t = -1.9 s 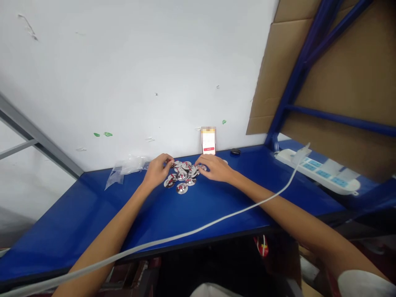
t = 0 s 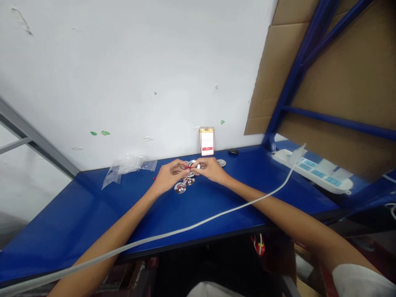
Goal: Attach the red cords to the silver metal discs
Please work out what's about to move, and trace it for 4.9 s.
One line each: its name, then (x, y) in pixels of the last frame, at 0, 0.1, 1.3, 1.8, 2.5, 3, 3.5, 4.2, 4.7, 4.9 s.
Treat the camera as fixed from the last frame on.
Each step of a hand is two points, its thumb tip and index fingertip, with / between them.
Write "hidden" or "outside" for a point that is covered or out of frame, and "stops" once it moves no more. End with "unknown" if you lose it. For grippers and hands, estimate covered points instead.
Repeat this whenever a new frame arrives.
silver metal disc: (191, 169) (190, 170) (220, 162) (220, 165) (220, 165) (220, 165) (220, 165) (220, 165) (220, 165) hidden
silver metal disc: hidden hidden hidden (173, 172) (185, 166) (190, 169) (191, 170) (190, 170) (215, 161) (218, 164)
short red cord: (189, 167) (189, 168) (158, 176) hidden hidden (155, 178) (155, 178) (155, 178) (155, 178) hidden
short red cord: hidden hidden hidden hidden (184, 167) (190, 168) (191, 167) (190, 166) (159, 169) (156, 176)
left hand: (190, 170)/(188, 169) (190, 171)/(189, 169) (161, 176)/(157, 178) (176, 173)/(177, 172) (183, 166)/(182, 164) (190, 171)/(188, 168) (192, 175)/(190, 165) (187, 167)/(188, 164) (158, 169)/(160, 169) (154, 175)/(156, 177)
right hand: (190, 171)/(191, 170) (190, 171)/(191, 170) (218, 163)/(216, 161) (215, 158)/(214, 158) (192, 169)/(188, 166) (193, 172)/(192, 171) (193, 172)/(193, 171) (190, 169)/(191, 168) (213, 159)/(212, 157) (215, 162)/(213, 161)

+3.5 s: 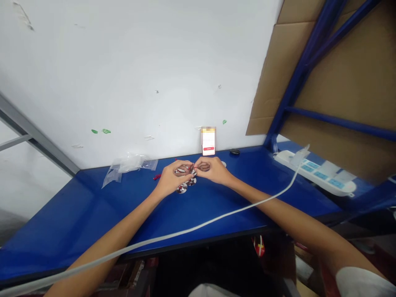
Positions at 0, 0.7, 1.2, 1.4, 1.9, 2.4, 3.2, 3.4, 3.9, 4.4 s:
silver metal disc: (193, 170) (192, 170) (217, 161) (220, 164) stops
short red cord: (192, 167) (191, 165) (160, 168) (157, 175) hidden hidden hidden hidden hidden hidden
left hand: (193, 174)/(192, 164) (189, 166)/(190, 164) (159, 168)/(161, 168) (155, 174)/(157, 176) (164, 177)/(161, 174) (164, 178)/(160, 178) (170, 178)/(163, 175) (170, 178)/(163, 176) (165, 173)/(164, 174) (177, 175)/(176, 175)
right hand: (195, 172)/(195, 170) (192, 168)/(192, 168) (214, 159)/(213, 157) (217, 162)/(215, 161) (216, 154)/(215, 154) (212, 127)/(217, 127) (213, 132)/(217, 127) (213, 132)/(217, 127) (215, 129)/(218, 125) (213, 155)/(213, 157)

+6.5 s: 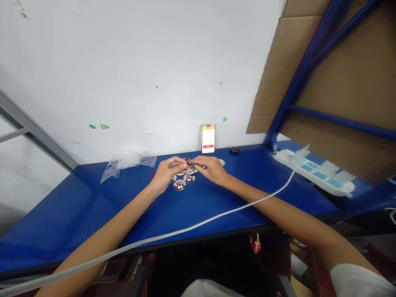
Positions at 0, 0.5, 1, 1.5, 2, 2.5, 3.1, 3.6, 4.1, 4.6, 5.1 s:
silver metal disc: (189, 163) (190, 168) (188, 168) (190, 170) (214, 156) (219, 160) (218, 163) (214, 161) (212, 162) hidden hidden
silver metal disc: hidden hidden hidden hidden hidden hidden hidden hidden (186, 165) (188, 163) (194, 167)
short red cord: (187, 165) (191, 167) (188, 169) (188, 167) (156, 173) (156, 176) hidden hidden hidden hidden hidden
left hand: (188, 165)/(186, 164) (191, 169)/(188, 165) (189, 166)/(188, 162) (187, 167)/(188, 168) (157, 173)/(153, 175) (164, 166)/(162, 169) (182, 168)/(186, 160) (187, 173)/(193, 166) (188, 166)/(189, 167) (190, 162)/(189, 165) (194, 168)/(194, 164)
right hand: (194, 165)/(190, 166) (193, 170)/(192, 167) (192, 170)/(188, 169) (191, 169)/(190, 168) (213, 155)/(215, 155) (218, 161)/(218, 159) (219, 170)/(216, 164) (212, 167)/(210, 161) (211, 167)/(210, 158) (193, 165)/(192, 163) (196, 170)/(195, 168)

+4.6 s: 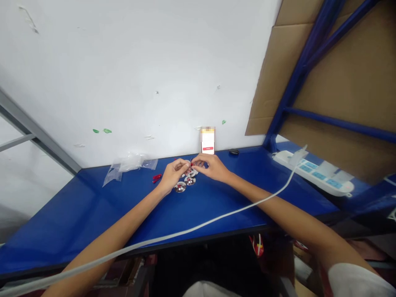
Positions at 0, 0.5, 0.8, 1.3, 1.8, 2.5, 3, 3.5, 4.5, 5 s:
silver metal disc: (189, 165) (194, 169) (191, 170) (192, 165) (193, 171) (207, 158) (211, 160) (212, 163) stops
short red cord: (191, 165) (195, 168) (194, 169) (194, 166) (191, 167) (167, 161) (158, 175) (158, 178) hidden hidden
left hand: (191, 164)/(190, 167) (194, 169)/(194, 166) (192, 168)/(192, 167) (194, 169)/(192, 163) (191, 168)/(191, 166) (168, 162)/(168, 162) (158, 174)/(158, 175) (158, 170)/(158, 172) (171, 167)/(170, 163) (177, 163)/(178, 158)
right hand: (194, 167)/(192, 165) (196, 172)/(195, 170) (195, 171)/(196, 169) (194, 168)/(194, 167) (193, 170)/(196, 169) (209, 157)/(208, 155) (211, 160)/(209, 157) (212, 162)/(210, 161) (212, 168)/(211, 165) (210, 168)/(210, 163)

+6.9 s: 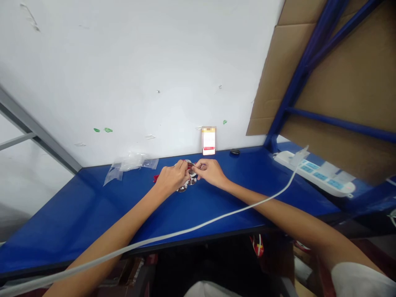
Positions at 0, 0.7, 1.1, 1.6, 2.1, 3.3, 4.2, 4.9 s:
silver metal disc: (191, 168) (191, 169) (191, 169) (213, 162) (212, 163) hidden hidden hidden
silver metal disc: hidden hidden hidden (172, 179) (172, 179) (192, 168) (192, 168) (204, 161)
short red cord: (190, 167) (192, 163) (190, 164) (163, 171) hidden hidden hidden hidden
short red cord: hidden hidden hidden hidden hidden (192, 167) (192, 168) (168, 169)
left hand: (184, 170)/(185, 168) (191, 166)/(188, 165) (190, 167)/(188, 166) (162, 172)/(163, 171) (164, 175)/(167, 174) (192, 169)/(189, 169) (192, 168)/(186, 163) (170, 168)/(170, 169)
right hand: (193, 168)/(195, 172) (194, 170)/(194, 169) (193, 166)/(194, 167) (213, 161)/(214, 161) (213, 162)/(214, 162) (195, 170)/(192, 169) (194, 168)/(192, 166) (203, 161)/(205, 156)

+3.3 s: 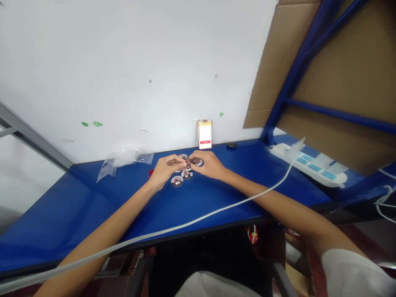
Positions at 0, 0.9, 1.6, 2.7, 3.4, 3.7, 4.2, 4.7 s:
silver metal disc: (187, 163) (187, 164) (200, 156) (209, 159) hidden hidden hidden hidden
short red cord: (187, 163) (188, 163) (163, 165) hidden hidden hidden hidden hidden
left hand: (187, 165)/(185, 165) (187, 163)/(182, 159) (165, 164)/(165, 165) (184, 163)/(190, 156) (182, 157)/(180, 157) (185, 161)/(183, 160) (190, 163)/(187, 162) (188, 162)/(186, 159)
right hand: (190, 165)/(188, 165) (189, 163)/(187, 162) (199, 157)/(201, 151) (207, 150)/(208, 152) (194, 156)/(192, 156) (189, 162)/(186, 160) (192, 164)/(191, 164) (188, 162)/(188, 161)

